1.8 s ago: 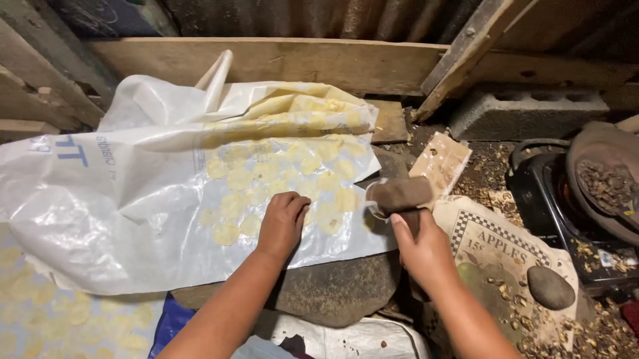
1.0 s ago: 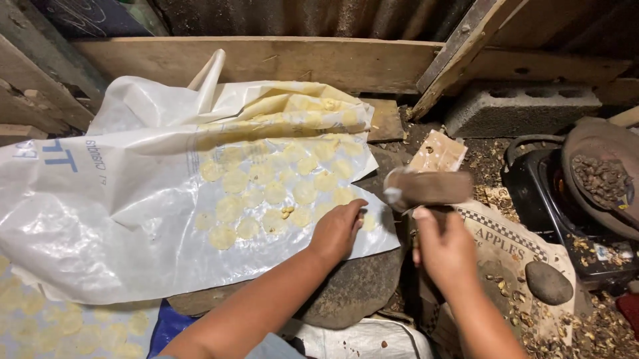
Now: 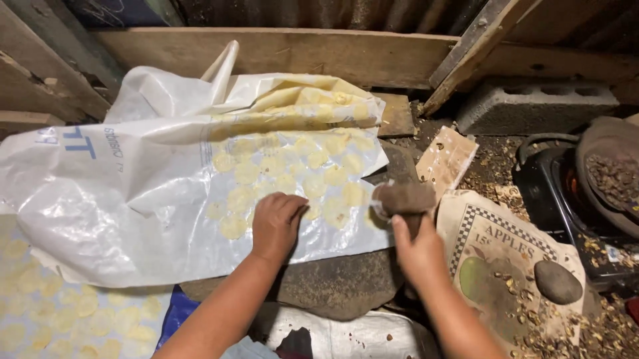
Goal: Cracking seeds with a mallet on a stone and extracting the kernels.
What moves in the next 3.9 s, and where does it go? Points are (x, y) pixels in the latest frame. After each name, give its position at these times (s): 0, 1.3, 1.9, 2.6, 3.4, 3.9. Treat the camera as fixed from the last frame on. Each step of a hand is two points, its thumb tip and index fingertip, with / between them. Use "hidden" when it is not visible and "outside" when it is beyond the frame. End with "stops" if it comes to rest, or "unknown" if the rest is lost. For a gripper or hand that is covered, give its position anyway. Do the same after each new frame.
wooden-handled mallet: (406, 203) (393, 217) (376, 229) (374, 235) (371, 208) (357, 222)
left hand: (305, 208)/(308, 203) (334, 230)/(341, 226) (298, 215)/(297, 208) (301, 224)/(304, 217) (266, 209)/(242, 179) (275, 213)/(247, 178)
right hand: (387, 219)/(408, 226) (389, 232)/(389, 243) (370, 247)/(384, 250) (369, 254)/(381, 254) (358, 233)/(378, 230) (350, 240)/(369, 237)

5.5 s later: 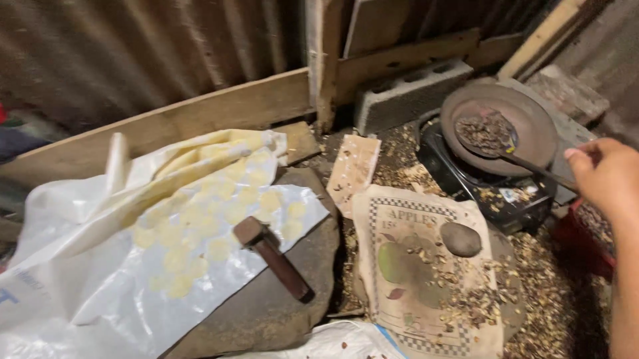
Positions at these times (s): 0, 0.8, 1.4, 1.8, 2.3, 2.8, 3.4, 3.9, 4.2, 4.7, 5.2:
smooth oval stone: (460, 238) (460, 238) (460, 238) (460, 238) (460, 238) (460, 238) (460, 238) (462, 241) (473, 249) (460, 257) (455, 263)
long-handled spatula: (529, 166) (543, 170) (549, 162) (547, 175) stops
handful of seeds: hidden hidden hidden hidden hidden (499, 133) (416, 241) (416, 252) hidden hidden hidden
left hand: outside/(127, 344) (428, 277)/(422, 244) (441, 291)/(439, 265) (449, 301)/(446, 276) (445, 291)/(448, 280) (453, 257)/(452, 235) (400, 233)/(406, 233) (417, 257)/(416, 256) (437, 266)/(435, 257) (426, 266)/(429, 257) (427, 263)/(423, 260)
right hand: (577, 154)/(588, 156) (562, 197)/(557, 196) (560, 192)/(551, 187) (543, 161)/(544, 161) (476, 128)/(485, 129) (491, 135)/(490, 134) (440, 259)/(435, 252) (458, 252)/(454, 228) (472, 253)/(467, 236) (461, 268)/(459, 242) (457, 271)/(456, 251)

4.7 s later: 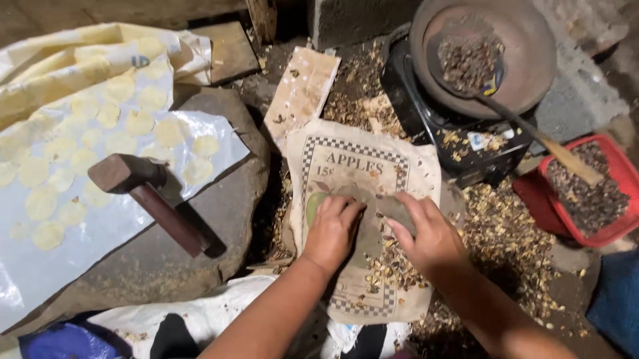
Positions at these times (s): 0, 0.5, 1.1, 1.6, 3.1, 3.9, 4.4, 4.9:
smooth oval stone: (395, 211) (389, 216) (388, 209) (385, 214) (377, 210) (373, 212) (369, 201) (379, 207)
left hand: (356, 218)/(362, 209) (357, 215)/(353, 212) (353, 216)/(353, 208) (358, 221)/(350, 212) (343, 214)/(341, 211) (346, 211)/(346, 204) (335, 216)/(341, 198) (353, 212)/(346, 205)
right hand: (392, 224)/(397, 195) (387, 228)/(393, 205) (383, 220)/(391, 197) (384, 225)/(385, 196) (369, 219)/(369, 196) (368, 223)/(369, 199) (366, 211)/(369, 183) (377, 215)/(380, 191)

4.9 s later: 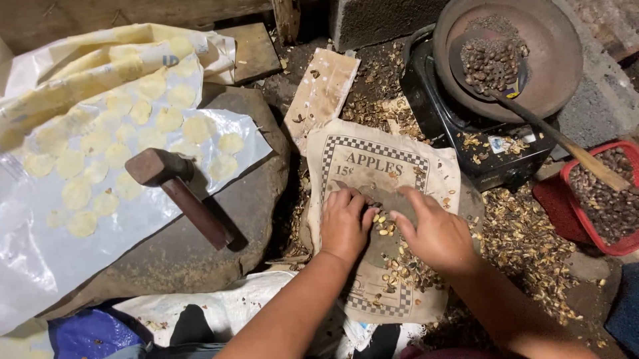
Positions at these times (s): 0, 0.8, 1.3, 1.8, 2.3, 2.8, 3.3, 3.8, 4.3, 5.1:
smooth oval stone: (401, 207) (390, 205) (387, 197) (388, 236) (424, 201) (433, 198) stops
handful of seeds: (381, 221) (381, 221) (381, 221) (381, 221) (381, 221) (381, 221) (394, 226) (392, 225) (379, 216) (387, 228)
left hand: (375, 211)/(368, 204) (367, 209)/(363, 181) (358, 220)/(360, 190) (346, 219)/(360, 191) (361, 216)/(363, 206) (363, 208)/(357, 211) (385, 220)/(392, 217) (383, 227)/(390, 215) (358, 211)/(359, 209) (380, 228)/(377, 207)
right hand: (399, 214)/(403, 191) (389, 215)/(387, 190) (383, 205)/(387, 184) (375, 240)/(369, 222) (416, 221)/(413, 190) (391, 228)/(393, 220) (402, 230)/(397, 225) (419, 228)/(408, 209) (407, 239)/(409, 241) (402, 227)/(397, 228)

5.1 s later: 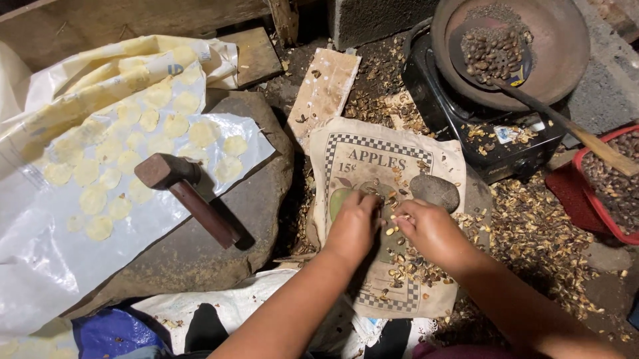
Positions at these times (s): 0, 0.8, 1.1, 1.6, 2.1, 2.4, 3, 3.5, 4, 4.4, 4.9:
wooden-handled mallet: (182, 191) (182, 191) (182, 191) (182, 191) (182, 191) (182, 191) (161, 143) (134, 167) (157, 192) (93, 159) (126, 183)
handful of seeds: (387, 221) (379, 217) (383, 222) (388, 218) (362, 210) hidden hidden hidden hidden (73, 237) hidden
left hand: (379, 222)/(376, 201) (361, 195)/(382, 195) (375, 203)/(391, 199) (381, 198)/(398, 199) (362, 198)/(376, 191) (157, 154)/(173, 142) (145, 223)/(144, 214) (169, 207)/(168, 202) (101, 220)/(101, 210) (147, 208)/(151, 204) (102, 222)/(94, 220)
right hand: (402, 220)/(397, 222) (400, 223)/(383, 213) (408, 214)/(394, 211) (421, 213)/(403, 206) (411, 199)/(401, 192) (271, 194)/(265, 186) (168, 163)/(204, 155) (162, 195)/(167, 196) (170, 213)/(196, 201) (126, 189)/(157, 190) (142, 204)/(183, 192)

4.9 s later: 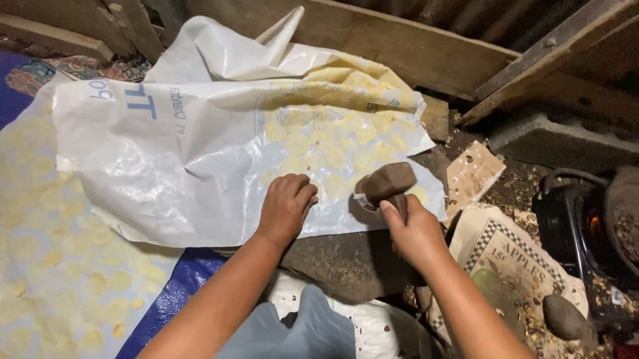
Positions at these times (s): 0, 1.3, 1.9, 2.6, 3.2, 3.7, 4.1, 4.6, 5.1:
wooden-handled mallet: (387, 187) (356, 206) (444, 184) (350, 220) (366, 196) (327, 212) (325, 217) (325, 221) (331, 205)
left hand: (320, 196)/(315, 190) (293, 191)/(295, 185) (339, 220)/(340, 200) (304, 200)/(302, 193) (313, 221)/(310, 216) (281, 207)/(283, 203) (277, 213)/(284, 206) (288, 206)/(287, 189) (285, 193)/(267, 163)
right hand: (380, 208)/(397, 213) (351, 226)/(370, 229) (413, 216)/(412, 245) (346, 242)/(368, 233) (356, 221)/(370, 228) (325, 232)/(347, 235) (322, 237)/(343, 235) (332, 253)/(346, 245) (333, 231)/(350, 220)

